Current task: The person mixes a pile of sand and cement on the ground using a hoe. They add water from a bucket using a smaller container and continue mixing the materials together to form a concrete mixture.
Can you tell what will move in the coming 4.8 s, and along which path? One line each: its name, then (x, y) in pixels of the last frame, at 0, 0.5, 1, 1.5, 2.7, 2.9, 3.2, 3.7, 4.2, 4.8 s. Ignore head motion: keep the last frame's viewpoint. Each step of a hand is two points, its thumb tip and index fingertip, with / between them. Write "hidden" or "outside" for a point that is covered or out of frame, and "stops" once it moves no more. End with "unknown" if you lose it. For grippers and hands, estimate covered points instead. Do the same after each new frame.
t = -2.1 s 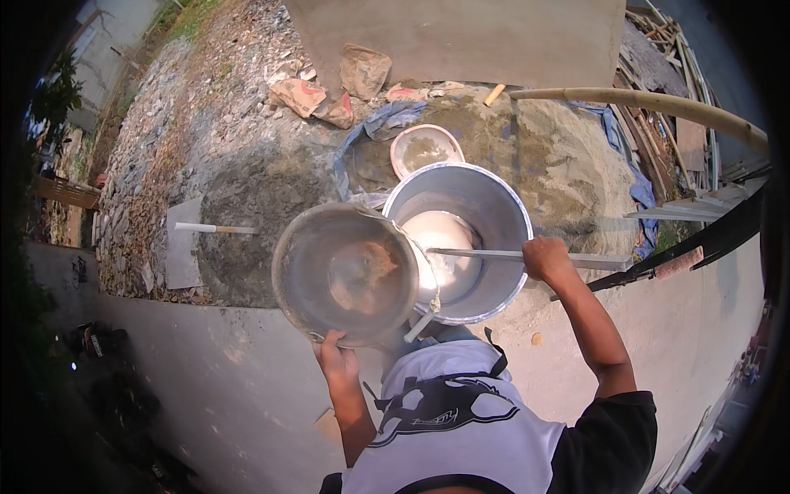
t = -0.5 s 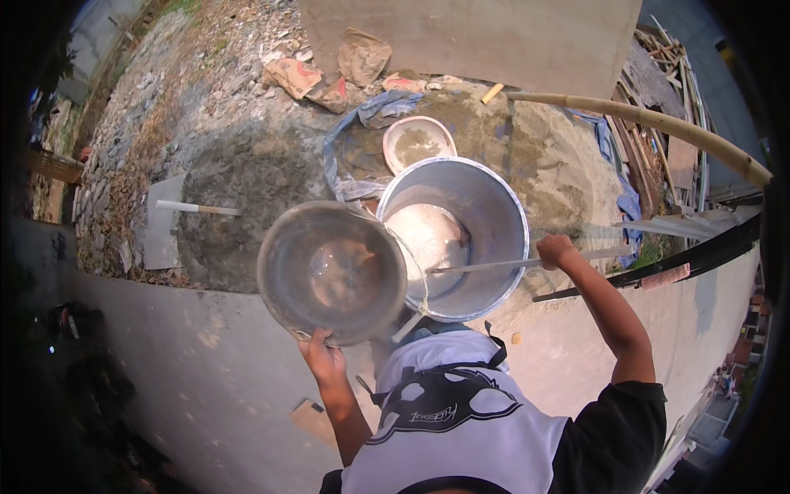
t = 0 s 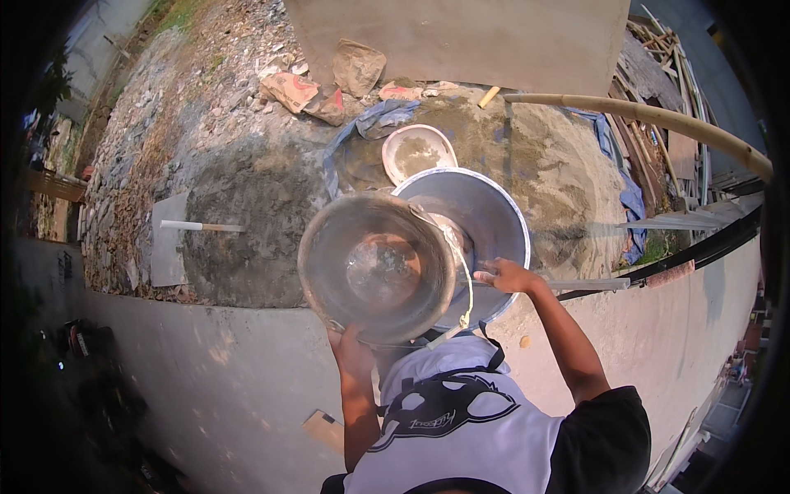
grey cement-stained bucket: (377, 267) (461, 243) (435, 244) (426, 259) (435, 245) (454, 250) (473, 258) (304, 283) (203, 290) (211, 307)
left hand: (362, 324)/(340, 297) (416, 265)/(385, 255) (373, 256)/(365, 243) (370, 260)/(361, 250) (379, 252)/(371, 241) (391, 243)/(375, 232) (400, 259)/(387, 251) (297, 334)/(300, 315) (210, 328)/(214, 323) (212, 331)/(215, 328)
right hand: (476, 278)/(483, 265) (503, 269)/(502, 263) (440, 256)/(451, 249) (427, 263)/(436, 263) (452, 274)/(455, 272) (479, 287)/(480, 286) (513, 310)/(514, 310) (352, 330)/(356, 327) (198, 285)/(200, 263) (215, 287)/(212, 285)

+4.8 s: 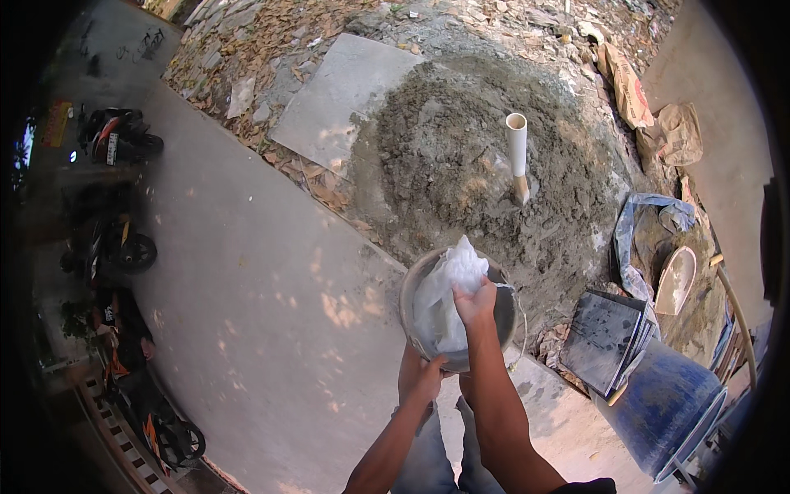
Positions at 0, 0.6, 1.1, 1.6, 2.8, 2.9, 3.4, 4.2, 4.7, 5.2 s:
grey cement-stained bucket: (458, 309) (430, 255) (407, 221) (418, 231) (517, 300) (519, 296) (514, 289) (532, 315) (532, 323) (521, 327)
left hand: (446, 358)/(438, 343) (407, 293)/(405, 282) (385, 260)/(387, 252) (391, 264)/(393, 254) (486, 331)/(483, 317) (488, 330)/(486, 317) (492, 326)/(488, 313) (498, 347)/(488, 322) (499, 349)/(492, 323) (495, 352)/(481, 320)
right hand: (481, 275)/(470, 262) (441, 252)/(435, 250) (417, 232)/(413, 227) (451, 223)/(447, 217) (512, 307)/(506, 300) (531, 294)/(527, 283) (561, 277)/(554, 265) (552, 308)/(545, 296) (558, 328)/(555, 316) (541, 340)/(539, 329)

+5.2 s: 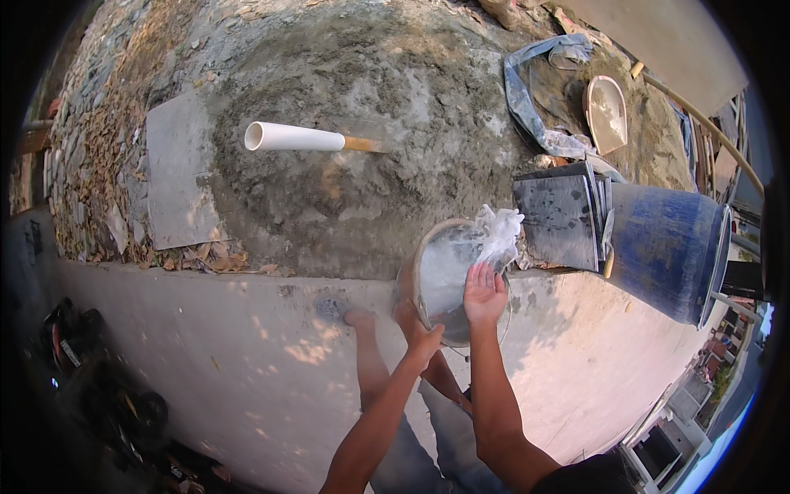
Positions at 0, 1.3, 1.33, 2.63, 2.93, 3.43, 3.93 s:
grey cement-stained bucket: (457, 283) (305, 272) (308, 269) (357, 301) (410, 288) (453, 278) (466, 250)
left hand: (443, 325)/(413, 300) (307, 318)/(304, 303) (309, 317)/(306, 301) (351, 346)/(344, 330) (384, 336)/(374, 318) (417, 319)/(405, 300) (445, 300)/(430, 280)
right hand: (491, 275)/(483, 264) (330, 237)/(321, 229) (334, 237)/(325, 230) (383, 264)/(373, 257) (419, 283)/(414, 278) (447, 265)/(440, 259) (466, 235)/(456, 232)

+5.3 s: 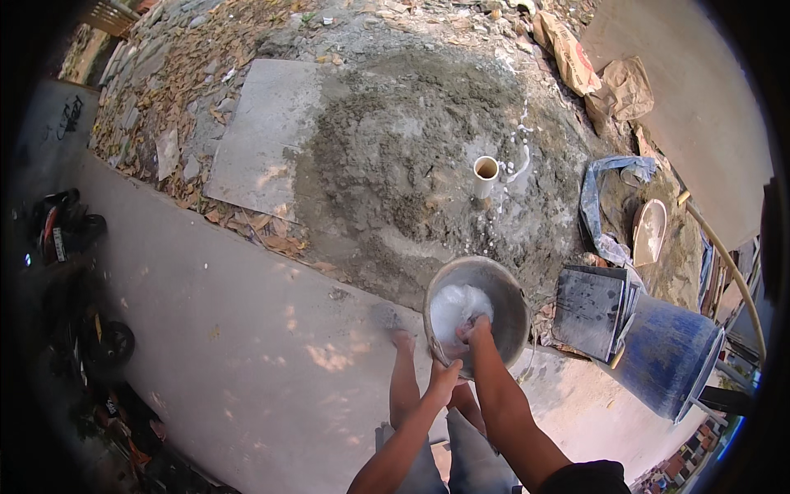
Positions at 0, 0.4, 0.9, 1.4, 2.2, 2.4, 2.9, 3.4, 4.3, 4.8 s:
grey cement-stained bucket: (475, 317) (401, 302) (353, 286) (344, 289) (338, 296) (343, 296) (379, 301) (453, 312) (509, 354) (518, 351)
left hand: (460, 361)/(442, 342) (390, 349)/(379, 335) (341, 332)/(325, 314) (335, 334)/(327, 319) (332, 340)/(328, 328) (338, 340)/(333, 328) (367, 347)/(354, 330) (429, 359)/(420, 340) (491, 387)/(478, 372) (501, 382)/(487, 370)
right hand: (477, 309)/(470, 308) (420, 281)/(413, 277) (374, 269)/(367, 266) (365, 273)/(360, 272) (347, 267)/(338, 266) (355, 277)/(350, 280) (398, 287)/(390, 286) (463, 300)/(456, 298) (526, 340)/(519, 334) (530, 343)/(525, 336)

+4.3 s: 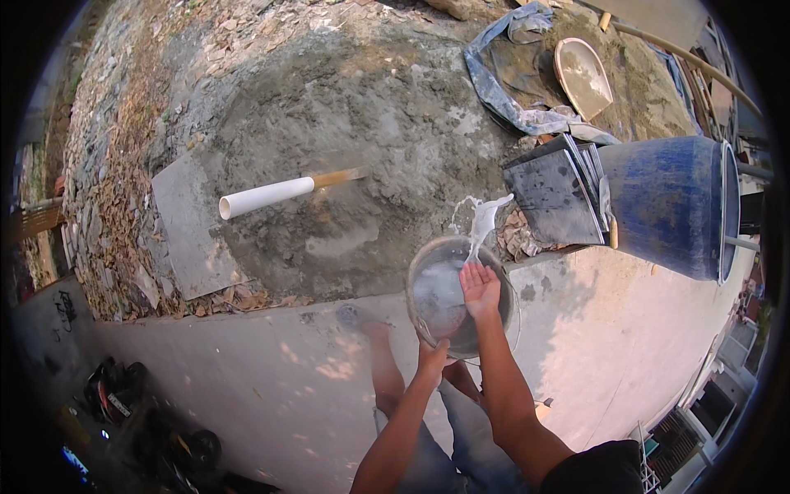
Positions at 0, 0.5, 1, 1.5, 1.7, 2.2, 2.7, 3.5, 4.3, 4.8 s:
grey cement-stained bucket: (459, 298) (472, 289) (463, 300) (439, 309) (446, 306) (435, 307) (433, 310) (438, 286) (400, 299) (374, 298)
left hand: (449, 341)/(436, 328) (462, 332)/(448, 322) (452, 343)/(437, 330) (433, 348)/(419, 337) (437, 352)/(416, 330) (425, 352)/(412, 335) (423, 353)/(406, 334) (422, 329)/(399, 310) (397, 342)/(386, 330) (376, 342)/(368, 330)
right hand: (485, 270)/(475, 266) (492, 270)/(485, 265) (486, 285)/(478, 279) (464, 292)/(453, 290) (452, 294)/(446, 295) (446, 298)/(439, 298) (446, 296)/(439, 295) (442, 258)/(436, 260) (401, 255)/(390, 251) (362, 260)/(356, 257)

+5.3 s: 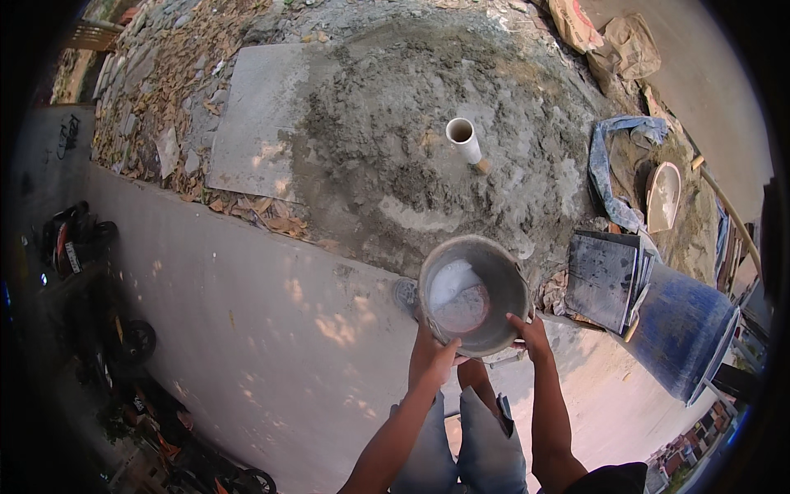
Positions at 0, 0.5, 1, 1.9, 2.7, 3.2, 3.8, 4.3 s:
grey cement-stained bucket: (474, 296) (447, 258) (400, 184) (442, 208) (515, 299) (555, 293) (562, 296) (563, 294)
left hand: (460, 339)/(453, 327) (406, 355)/(396, 348) (361, 385)/(361, 376) (357, 386)/(361, 377) (371, 396)/(373, 388) (409, 426)/(403, 421) (432, 433)/(417, 424) (442, 450)/(443, 438)
right hand: (515, 319)/(524, 310) (482, 259)/(482, 258) (440, 211)/(444, 212) (477, 204)/(476, 203) (533, 291)/(544, 289) (560, 297)/(572, 284) (566, 314)/(562, 311) (594, 304)/(594, 299)

